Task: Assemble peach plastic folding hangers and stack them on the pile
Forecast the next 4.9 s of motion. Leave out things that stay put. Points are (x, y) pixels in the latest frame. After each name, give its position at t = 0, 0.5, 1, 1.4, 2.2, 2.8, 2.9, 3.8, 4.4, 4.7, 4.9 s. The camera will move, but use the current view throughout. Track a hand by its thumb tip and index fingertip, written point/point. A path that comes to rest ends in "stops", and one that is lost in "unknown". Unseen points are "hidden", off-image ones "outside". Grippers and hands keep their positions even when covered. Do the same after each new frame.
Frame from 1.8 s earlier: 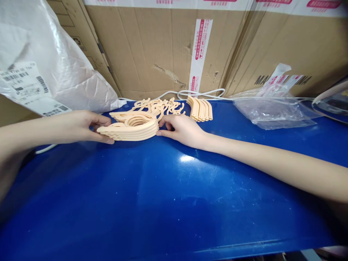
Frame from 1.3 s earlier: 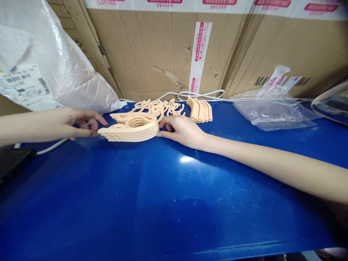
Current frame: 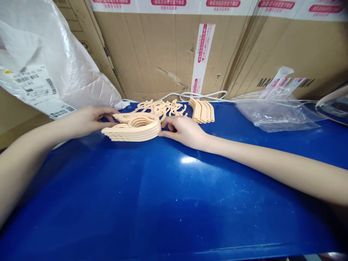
long curved peach hanger arm: (209, 110) (209, 110) (209, 110) (209, 110) (209, 110) (209, 110) (209, 110) (216, 110) (235, 123) (218, 154) (206, 163)
long curved peach hanger arm: (212, 110) (212, 110) (212, 110) (212, 110) (212, 110) (212, 110) (212, 110) (220, 110) (238, 119) (218, 148) (206, 158)
left hand: (120, 124)/(121, 121) (120, 119)/(118, 118) (118, 120)/(116, 116) (122, 97)/(127, 88) (191, 156)/(190, 136) (190, 156)/(190, 137) unknown
right hand: (158, 134)/(163, 129) (158, 134)/(162, 129) (158, 134)/(163, 130) (171, 136)/(171, 129) (202, 153)/(194, 135) (203, 151)/(195, 137) (208, 139)/(203, 131) (216, 125)/(220, 122) (233, 128)/(240, 122) (232, 168)/(235, 166) (216, 172)/(219, 169)

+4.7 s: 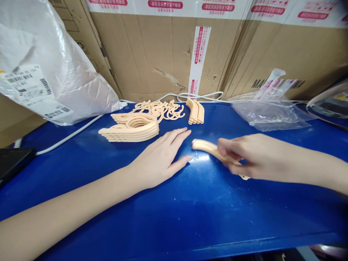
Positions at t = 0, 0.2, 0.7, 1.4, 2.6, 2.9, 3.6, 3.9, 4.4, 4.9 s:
long curved peach hanger arm: (215, 153) (203, 162) (197, 164) stops
long curved peach hanger arm: (215, 147) (203, 157) (197, 159) stops
peach plastic hanger hook: hidden hidden hidden hidden (171, 111) (173, 110) (174, 133) (172, 133) (171, 135) (174, 138)
short notched peach hanger piece: hidden hidden hidden hidden hidden hidden hidden hidden (157, 86) (230, 80)
short notched peach hanger piece: hidden hidden hidden hidden hidden hidden hidden hidden (147, 97) (214, 81)
left hand: (192, 157)/(191, 133) (194, 160)/(197, 149) (188, 165)/(187, 161) (145, 75)/(141, 81) (155, 108)/(149, 108) (157, 106)/(150, 105) (161, 110)/(154, 107) (159, 110)/(155, 107) (155, 89)/(153, 88) (199, 86)/(198, 82)
right hand: (229, 166)/(232, 163) (213, 170)/(216, 167) (205, 170)/(205, 159) (190, 118)/(190, 118) (177, 111)/(177, 112) (180, 112)/(181, 113) (183, 143)/(184, 143) (181, 145)/(182, 145) (181, 144)/(181, 145) (219, 92)/(201, 108)

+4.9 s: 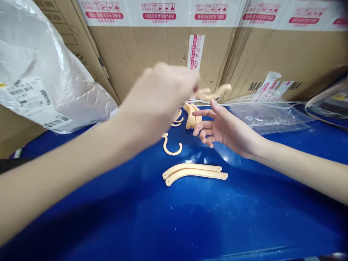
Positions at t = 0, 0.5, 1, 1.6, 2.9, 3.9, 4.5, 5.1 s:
short notched peach hanger piece: (217, 92) (208, 124) (202, 145) (208, 147) (199, 146) stops
short notched peach hanger piece: (202, 94) (197, 104) (192, 115) (200, 139) (212, 143) (209, 142) (209, 139) (209, 138)
left hand: (188, 98)/(188, 94) (210, 139)/(212, 136) (206, 115)/(205, 115) (214, 142)/(208, 130) (194, 146)/(195, 147) (193, 146)/(203, 147) (191, 145)/(206, 147) (194, 146)/(202, 146)
right hand: (208, 104)/(193, 118) (213, 131)/(212, 133) (205, 145)/(203, 144) (210, 137)/(211, 140) (211, 146)/(208, 143) (208, 147)/(210, 143) (211, 142)/(210, 139) (210, 140)/(210, 138)

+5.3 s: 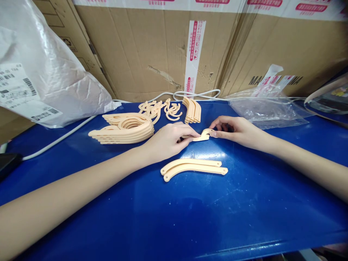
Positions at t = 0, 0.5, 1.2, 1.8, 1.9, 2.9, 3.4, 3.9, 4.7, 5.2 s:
long curved peach hanger arm: (195, 167) (195, 167) (195, 167) (195, 167) (195, 167) (194, 168) (200, 173) (195, 155) (166, 153) (169, 156)
peach plastic hanger hook: hidden hidden (174, 150) (174, 148) (173, 146) (215, 127) (212, 128) (216, 126) (214, 131) (212, 131)
short notched peach hanger piece: (198, 138) (198, 140) (195, 140) (195, 139) (194, 140) stops
left hand: (193, 139)/(202, 139) (193, 140)/(202, 139) (175, 145)/(171, 142) (174, 149)/(168, 149) (174, 149)/(169, 148) (181, 169)/(170, 170) (182, 177)/(171, 179) (187, 158)/(177, 158) (178, 145)/(176, 149) (182, 166)/(180, 158)
right hand: (211, 134)/(210, 132) (210, 133)/(210, 132) (213, 143)/(202, 139) (206, 152)/(195, 145) (205, 153)/(195, 146) (207, 145)/(212, 151) (202, 150)/(206, 155) (204, 141)/(206, 152) (203, 150)/(206, 145) (204, 146)/(202, 135)

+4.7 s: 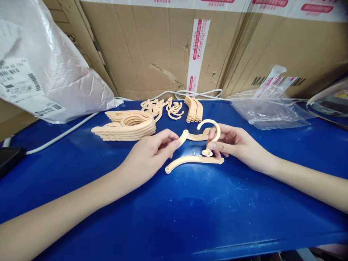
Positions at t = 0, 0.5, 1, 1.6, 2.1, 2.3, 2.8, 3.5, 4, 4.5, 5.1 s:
long curved peach hanger arm: (169, 150) (171, 154) (173, 154) (182, 153) (185, 153) (188, 155) (187, 155) (192, 159) (186, 151) stops
left hand: (182, 142)/(179, 146) (185, 163)/(183, 155) (183, 153)/(176, 165) (187, 157)/(183, 164) (186, 156)/(185, 163) (186, 159)/(189, 161) (186, 159)/(189, 159) (190, 166)/(191, 158) (185, 154)/(189, 151) (186, 156)/(191, 153) (187, 156)/(192, 153)
right hand: (206, 147)/(209, 143) (208, 143)/(205, 133) (208, 140)/(202, 125) (211, 137)/(207, 120) (211, 136)/(207, 120) (209, 138)/(206, 122) (210, 140)/(207, 125) (208, 141)/(204, 126) (211, 138)/(208, 119) (211, 138)/(206, 120) (212, 139)/(207, 122)

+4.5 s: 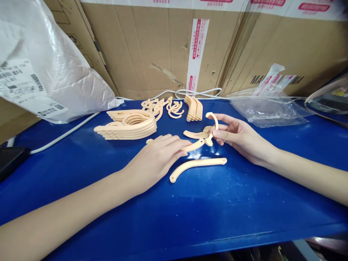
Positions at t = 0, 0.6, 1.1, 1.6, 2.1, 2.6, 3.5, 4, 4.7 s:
long curved peach hanger arm: (187, 149) (188, 149) (190, 151) (189, 154) (189, 154) (190, 155) stops
left hand: (187, 152)/(192, 149) (188, 152)/(193, 149) (187, 155)/(193, 151) (186, 157)/(191, 153) stops
right hand: (211, 134)/(205, 117) (211, 135)/(207, 119) (209, 137)/(208, 124) (209, 138)/(209, 123) (210, 138)/(210, 126) (209, 139)/(211, 126) (210, 138)/(211, 125) (211, 139)/(209, 122) (210, 138)/(208, 119)

